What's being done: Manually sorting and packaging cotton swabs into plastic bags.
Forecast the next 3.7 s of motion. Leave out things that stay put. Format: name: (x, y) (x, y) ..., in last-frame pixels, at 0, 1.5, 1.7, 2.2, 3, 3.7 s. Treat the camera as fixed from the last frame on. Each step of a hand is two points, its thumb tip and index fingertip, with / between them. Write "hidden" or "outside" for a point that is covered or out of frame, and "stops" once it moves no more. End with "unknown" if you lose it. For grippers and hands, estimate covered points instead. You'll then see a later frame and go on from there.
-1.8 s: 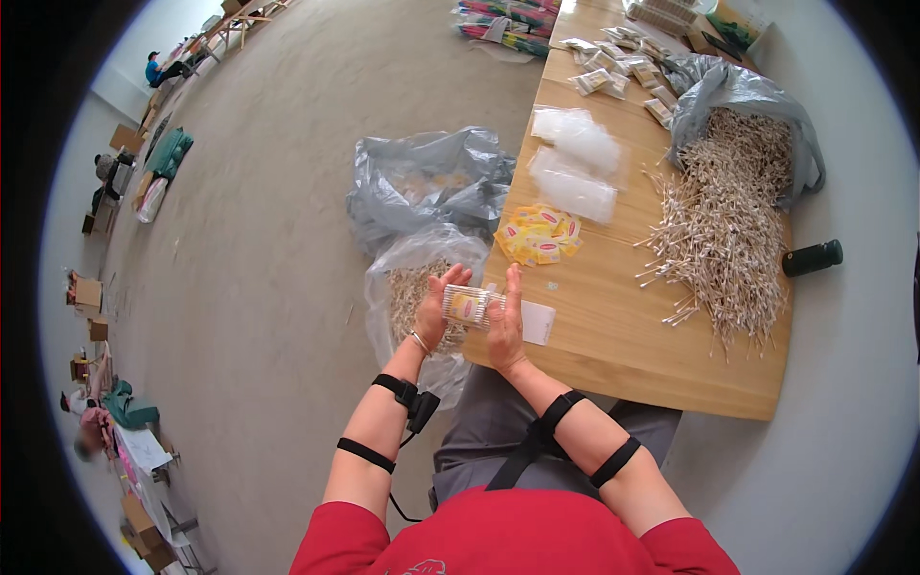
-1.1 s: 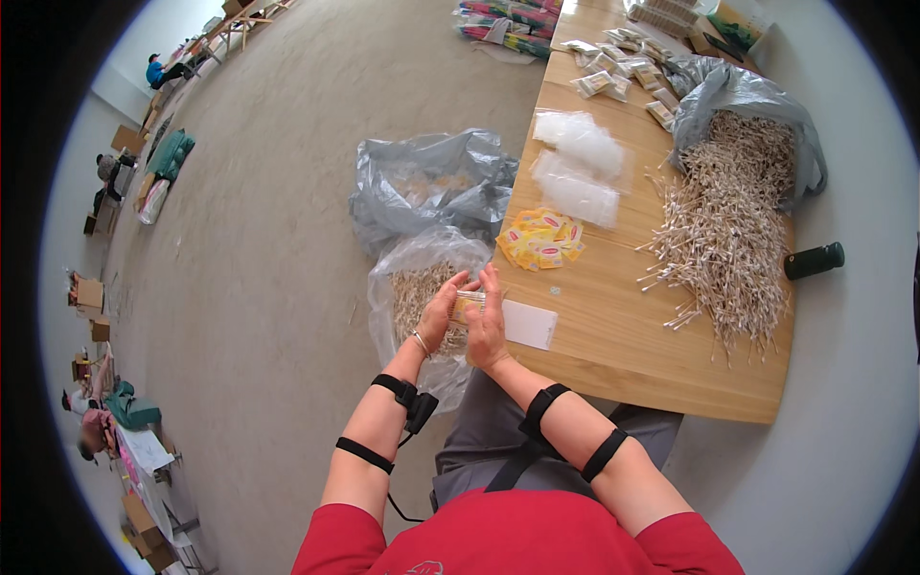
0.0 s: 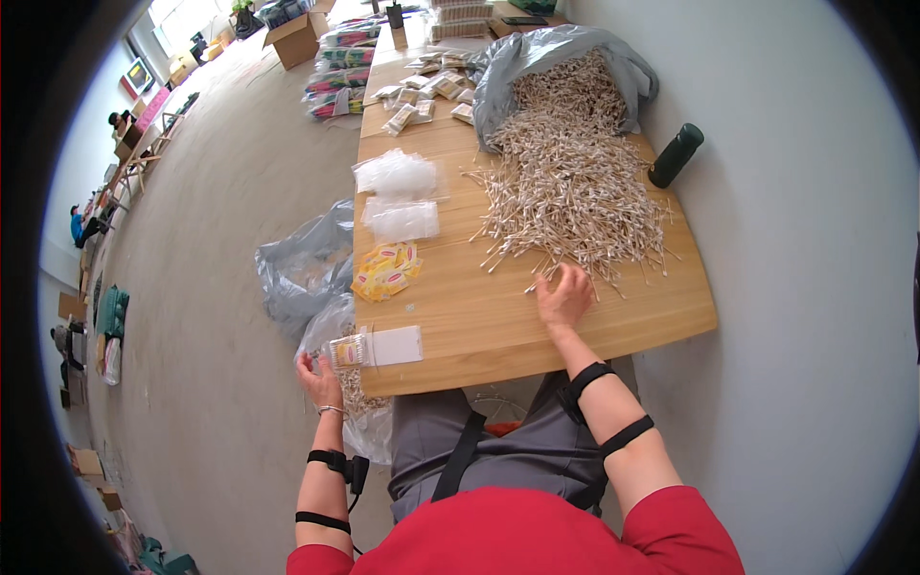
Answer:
bunch of cotton swabs: (551, 277) (480, 302) (485, 303) (486, 307) stops
left hand: (319, 356)/(303, 350) (475, 316)/(474, 308) (471, 314)/(473, 301) (474, 316)/(475, 304) (478, 321)/(481, 313) (480, 325)/(478, 307)
right hand: (541, 279)/(564, 264) (500, 289)/(498, 280) (495, 304)/(493, 294) (551, 276)/(553, 267) (557, 290)/(563, 277) (511, 293)/(507, 285)

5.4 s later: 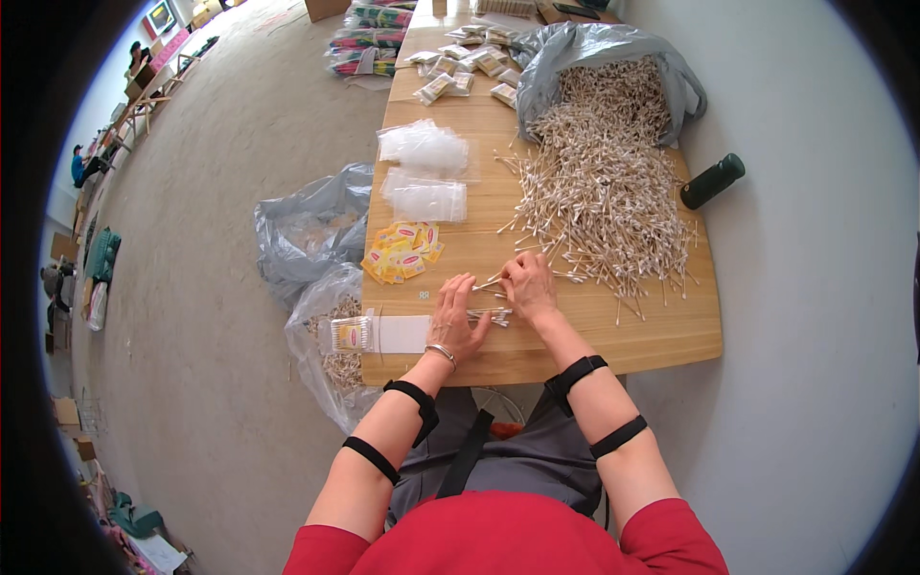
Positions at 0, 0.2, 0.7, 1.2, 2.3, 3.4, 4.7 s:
bunch of cotton swabs: (492, 315) (489, 313) (496, 312) (497, 312) (473, 308) (474, 305) (477, 317)
left hand: (486, 313)/(472, 278) (487, 314)/(478, 284) (485, 307)/(488, 293) (485, 309)/(487, 292) (453, 295)/(457, 275) (453, 293)/(457, 275) (443, 295)/(447, 276)
right hand: (504, 281)/(505, 275) (501, 293)/(500, 287) (536, 310)/(535, 302) (539, 302)/(539, 297) (468, 335)/(490, 289) (464, 339)/(485, 285) (498, 300)/(497, 280)

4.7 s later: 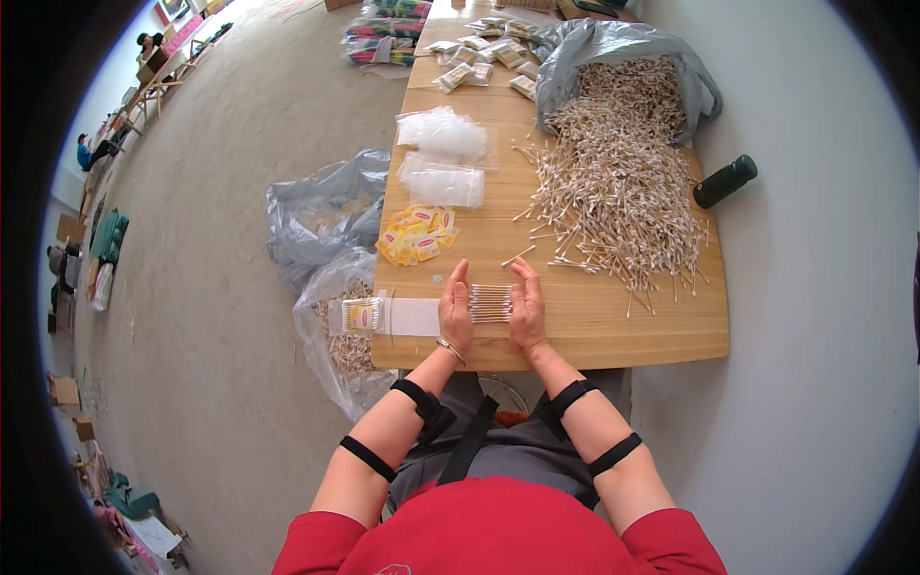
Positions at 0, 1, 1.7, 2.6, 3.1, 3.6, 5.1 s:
left hand: (457, 280)/(461, 262) (453, 280)/(462, 262) (447, 278)/(459, 260) (487, 355)/(483, 319) (494, 356)/(481, 311) (497, 351)/(480, 306) (498, 337)/(480, 294)
right hand: (512, 286)/(511, 267) (508, 289)/(512, 266) (470, 336)/(495, 284) (472, 338)/(495, 282) (474, 338)/(496, 282) (475, 337)/(496, 282) (484, 334)/(494, 283)

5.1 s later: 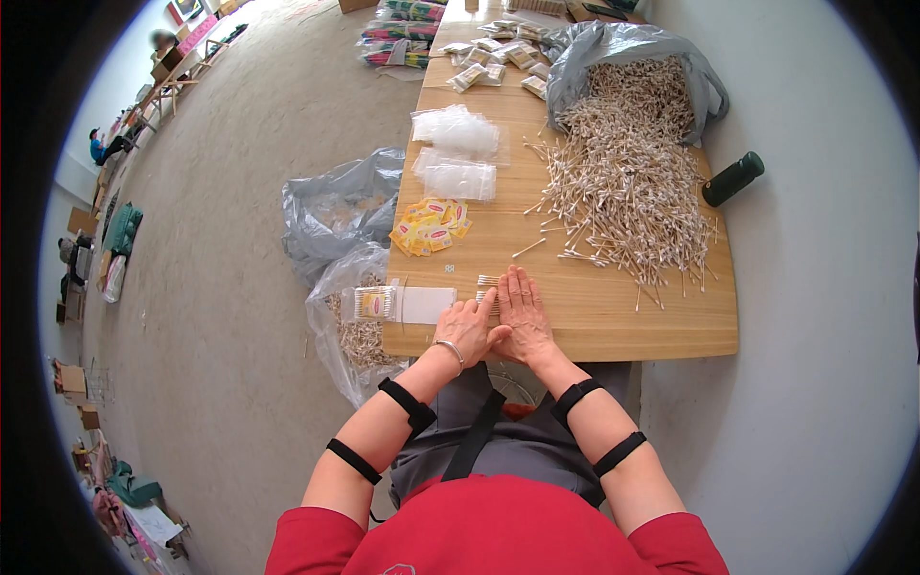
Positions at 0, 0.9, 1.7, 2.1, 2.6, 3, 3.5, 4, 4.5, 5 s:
bunch of cotton swabs: (490, 295) (491, 298) (491, 302) (479, 308) (422, 303) (423, 303) (423, 304) (414, 306) (404, 304) (405, 303)
left hand: (508, 328)/(491, 285) (501, 318)/(489, 283) (478, 282)/(476, 265) (457, 280)/(467, 265) (401, 279)/(411, 263) (396, 280)/(412, 265) (408, 283)/(414, 266) (369, 289)/(368, 276) (367, 288)/(378, 279) (353, 280)/(373, 272)
right hand: (494, 326)/(505, 275) (484, 331)/(505, 275) (476, 333)/(506, 279) (468, 335)/(491, 289) (418, 330)/(436, 284) (417, 332)/(437, 284) (415, 331)/(435, 286) (406, 335)/(430, 284) (389, 338)/(413, 287) (405, 293)/(424, 259)

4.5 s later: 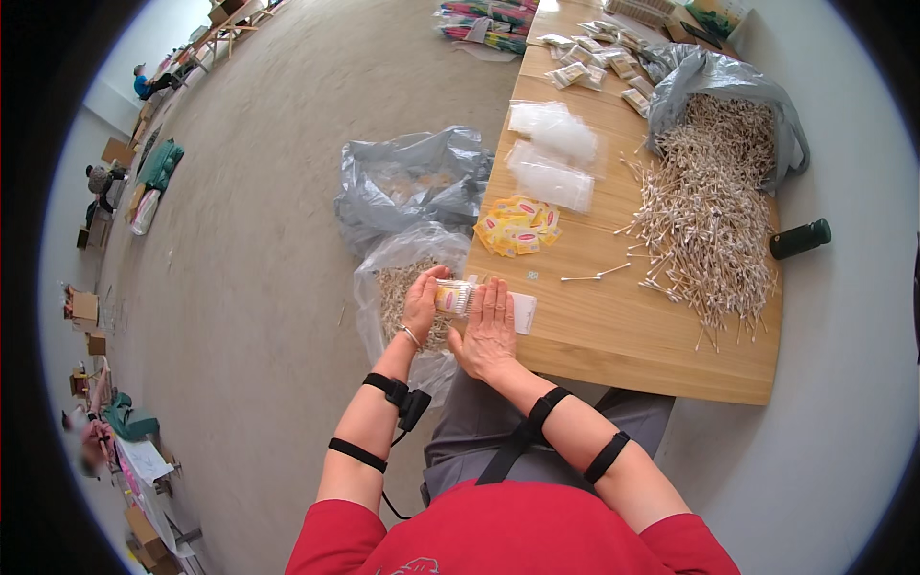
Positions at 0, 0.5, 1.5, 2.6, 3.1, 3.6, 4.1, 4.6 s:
left hand: (433, 275)/(445, 267) (421, 265)/(441, 258) (423, 301)/(437, 305) (450, 296)/(449, 291) (448, 296)/(448, 291) (430, 301)/(431, 296) (429, 305)/(424, 297) (438, 275)/(441, 275)
right hand: (450, 332)/(486, 284) (480, 291)/(504, 259) (456, 289)/(465, 261) (448, 289)/(447, 267) stops

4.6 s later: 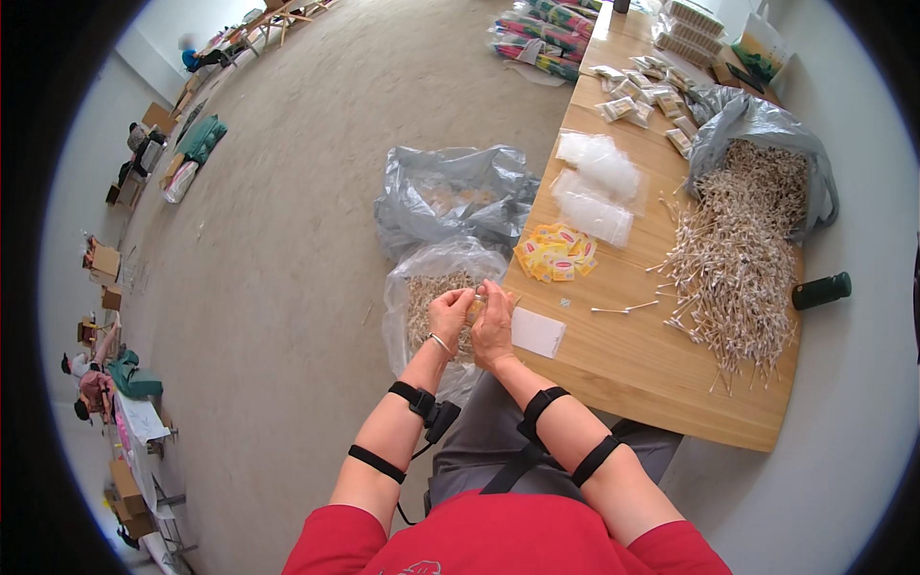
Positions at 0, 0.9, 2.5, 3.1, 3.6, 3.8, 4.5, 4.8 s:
clear swab packet with yellow label: (474, 303) (476, 303) hidden (585, 367) stops
left hand: (472, 290)/(474, 290) (474, 290)/(479, 292) (587, 399)/(595, 383) (596, 387)/(603, 376) stops
right hand: (485, 303)/(485, 280) (479, 304)/(485, 280) (559, 370)/(567, 360) (604, 380)/(602, 365) (604, 378)/(607, 369) (604, 381)/(609, 372) (606, 378)/(611, 362) (602, 374)/(604, 364)

